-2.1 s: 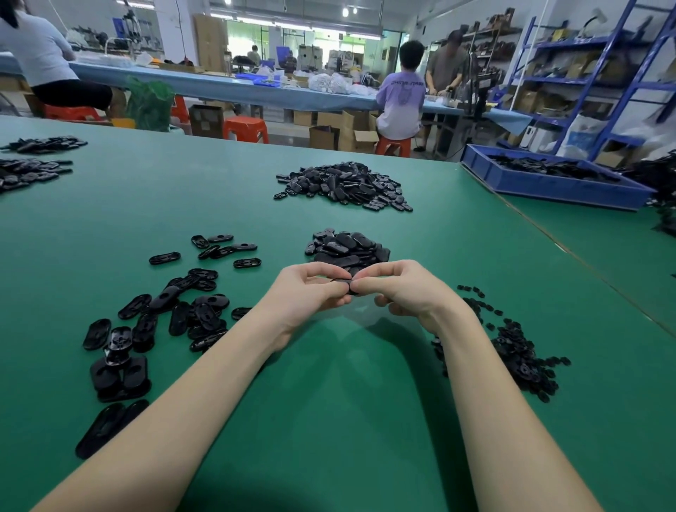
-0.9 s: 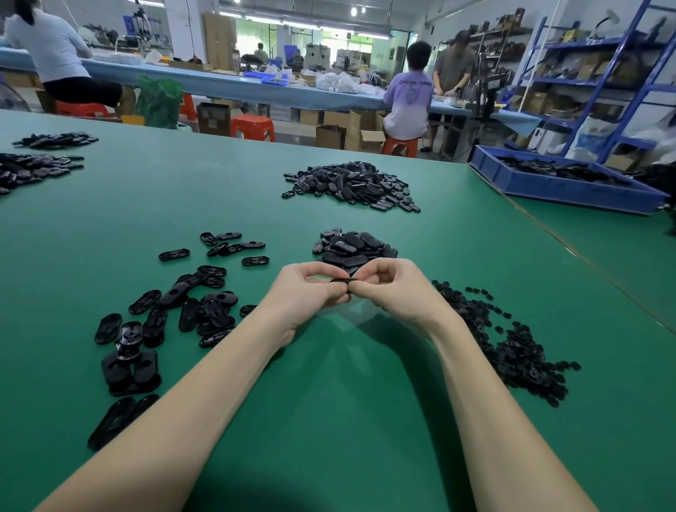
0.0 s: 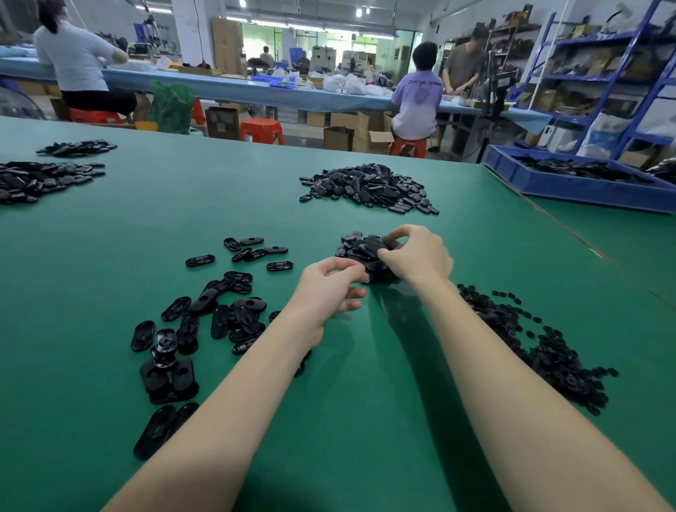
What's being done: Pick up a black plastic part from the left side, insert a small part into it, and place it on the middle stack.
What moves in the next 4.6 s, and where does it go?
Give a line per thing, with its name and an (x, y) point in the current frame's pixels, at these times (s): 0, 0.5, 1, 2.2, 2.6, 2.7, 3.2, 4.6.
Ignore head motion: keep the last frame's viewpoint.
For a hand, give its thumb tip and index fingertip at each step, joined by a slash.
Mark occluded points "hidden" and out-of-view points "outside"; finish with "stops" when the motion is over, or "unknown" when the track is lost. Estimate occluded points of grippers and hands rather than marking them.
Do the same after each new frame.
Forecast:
black oval plastic part: hidden hidden hidden (375, 284) (392, 291) (393, 292) (396, 296) (389, 276)
left hand: (361, 270)/(363, 269) (356, 273)/(358, 271) (296, 279)/(284, 255) (374, 289)/(382, 273) (385, 292)/(390, 287) (384, 292)/(391, 287) (384, 294)/(393, 290) (390, 291)/(388, 270)
right hand: (381, 246)/(387, 237) (364, 274)/(369, 277) (364, 282)/(366, 285) (385, 285)/(381, 282) (459, 274)/(443, 272) (474, 283)/(455, 273) (471, 297)/(452, 290) (397, 279)/(400, 277)

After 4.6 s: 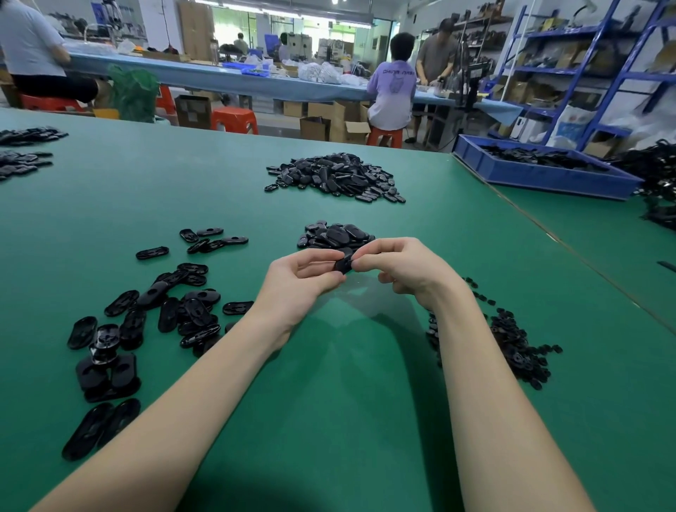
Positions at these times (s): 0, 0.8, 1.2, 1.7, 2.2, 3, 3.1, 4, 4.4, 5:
black oval plastic part: (344, 263) (332, 263) (327, 265) (321, 265) (331, 249) (346, 232) (336, 236) (332, 238) (332, 238) hidden
black oval plastic part: (238, 308) (238, 308) (238, 308) (238, 308) (238, 308) (238, 308) (238, 308) (238, 308) (244, 300) (318, 263)
left hand: (345, 278)/(343, 257) (330, 277)/(332, 263) (329, 277)/(328, 264) (322, 274)/(321, 262) (314, 258)/(310, 250) (341, 268)/(342, 270) (341, 269)/(342, 271) (268, 235)/(268, 256) (262, 240)/(265, 258) (318, 270)/(326, 256)
right hand: (353, 266)/(355, 264) (334, 273)/(344, 265) (335, 271)/(344, 270) (324, 271)/(338, 270) (338, 255)/(342, 249) (349, 220)/(358, 216) (352, 228)/(355, 228) (268, 294)/(266, 293) (258, 301)/(255, 301) (336, 257)/(330, 256)

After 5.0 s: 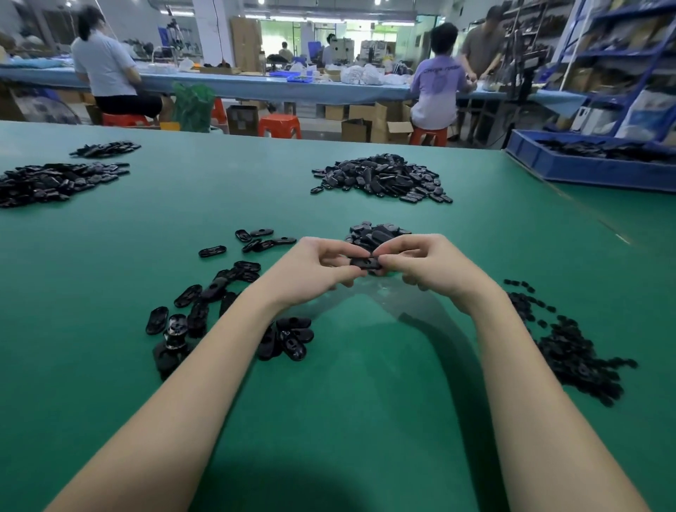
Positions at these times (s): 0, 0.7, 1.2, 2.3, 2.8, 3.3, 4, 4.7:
black oval plastic part: (365, 263) (399, 278) (391, 274) (372, 245) (371, 249) (367, 258) (370, 255) (382, 227)
small black round insert: hidden hidden (446, 273) (378, 248) hidden hidden hidden hidden
left hand: (366, 270)/(373, 256) (391, 297)/(400, 274) (390, 281)/(383, 268) (371, 257)/(366, 240) (367, 263)/(365, 246) (368, 272)/(366, 258) (365, 264)/(364, 250) (388, 220)/(380, 222)
right hand: (383, 257)/(377, 256) (469, 281)/(457, 278) (455, 274)/(446, 273) (382, 251)/(385, 249) (375, 253)/(381, 249) (374, 263)/(377, 263) (377, 251)/(380, 247) (397, 251)/(394, 261)

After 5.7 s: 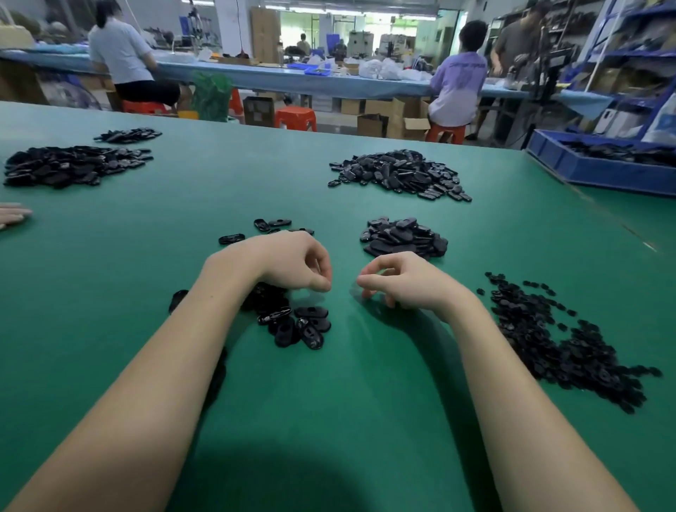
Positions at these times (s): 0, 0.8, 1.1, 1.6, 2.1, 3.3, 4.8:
black oval plastic part: (311, 312) (342, 283) (410, 264) (416, 268) (407, 258) (405, 254) (398, 250)
small black round insert: hidden hidden hidden hidden (460, 266) (408, 254) hidden
left hand: (328, 287)/(327, 286) (336, 283)/(337, 269) (398, 265)/(401, 259) (403, 270)/(409, 261) (396, 259)/(400, 252) (397, 262)/(401, 253) (394, 260)/(390, 251)
right hand: (359, 278)/(360, 282) (353, 287)/(352, 281) (422, 265)/(421, 264) (479, 293)/(479, 288) (466, 262)/(451, 263) (410, 259)/(414, 260) (399, 262)/(411, 262)

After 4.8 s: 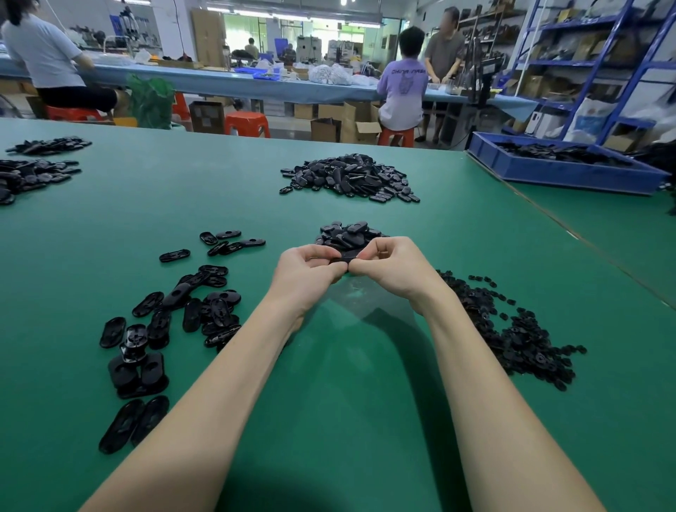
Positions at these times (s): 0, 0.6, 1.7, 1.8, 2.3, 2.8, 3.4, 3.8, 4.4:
black oval plastic part: (348, 257) (360, 232) hidden hidden hidden hidden hidden hidden hidden
black oval plastic part: (272, 340) (272, 340) (272, 340) (272, 340) (272, 340) (297, 306) (367, 271) (399, 288) (401, 290)
left hand: (345, 267)/(340, 258) (337, 263)/(335, 260) (330, 250)/(331, 253) (322, 249)/(323, 254) (298, 265)/(298, 271) (299, 257)/(303, 274) (362, 278)/(371, 263) (395, 299)/(400, 279) (396, 301)/(400, 282)
right hand: (350, 268)/(361, 267) (367, 234)/(369, 230) (351, 259)/(350, 263) (345, 274)/(341, 278) (280, 336)/(282, 324) (309, 307)/(312, 302) (376, 271)/(381, 276) (454, 322)/(449, 315) (446, 319)/(439, 309)

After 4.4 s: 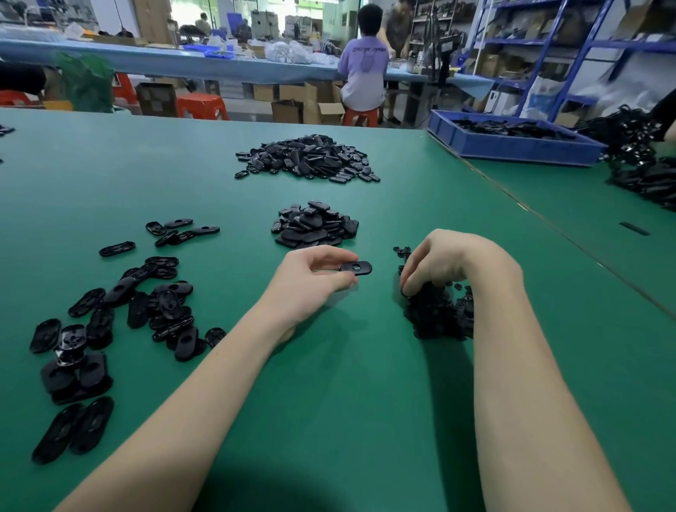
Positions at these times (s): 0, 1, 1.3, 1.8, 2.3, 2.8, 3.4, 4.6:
black oval plastic part: (356, 268) (333, 258) (322, 254) (315, 245) (315, 244) (315, 243) (307, 246) (310, 246)
small black round insert: hidden (390, 254) (327, 248) (320, 240) hidden hidden hidden hidden
left hand: (353, 279)/(356, 261) (331, 270)/(333, 251) (322, 269)/(326, 246) (315, 260)/(319, 236) (317, 256)/(321, 232) (314, 255)/(321, 232) (307, 258)/(308, 245) (309, 256)/(308, 245)
right hand: (403, 293)/(396, 284) (393, 255)/(389, 256) (331, 253)/(334, 248) (323, 245)/(322, 240) (327, 247)/(324, 243) (324, 248)/(328, 241) (313, 253)/(318, 249) (315, 255)/(317, 245)

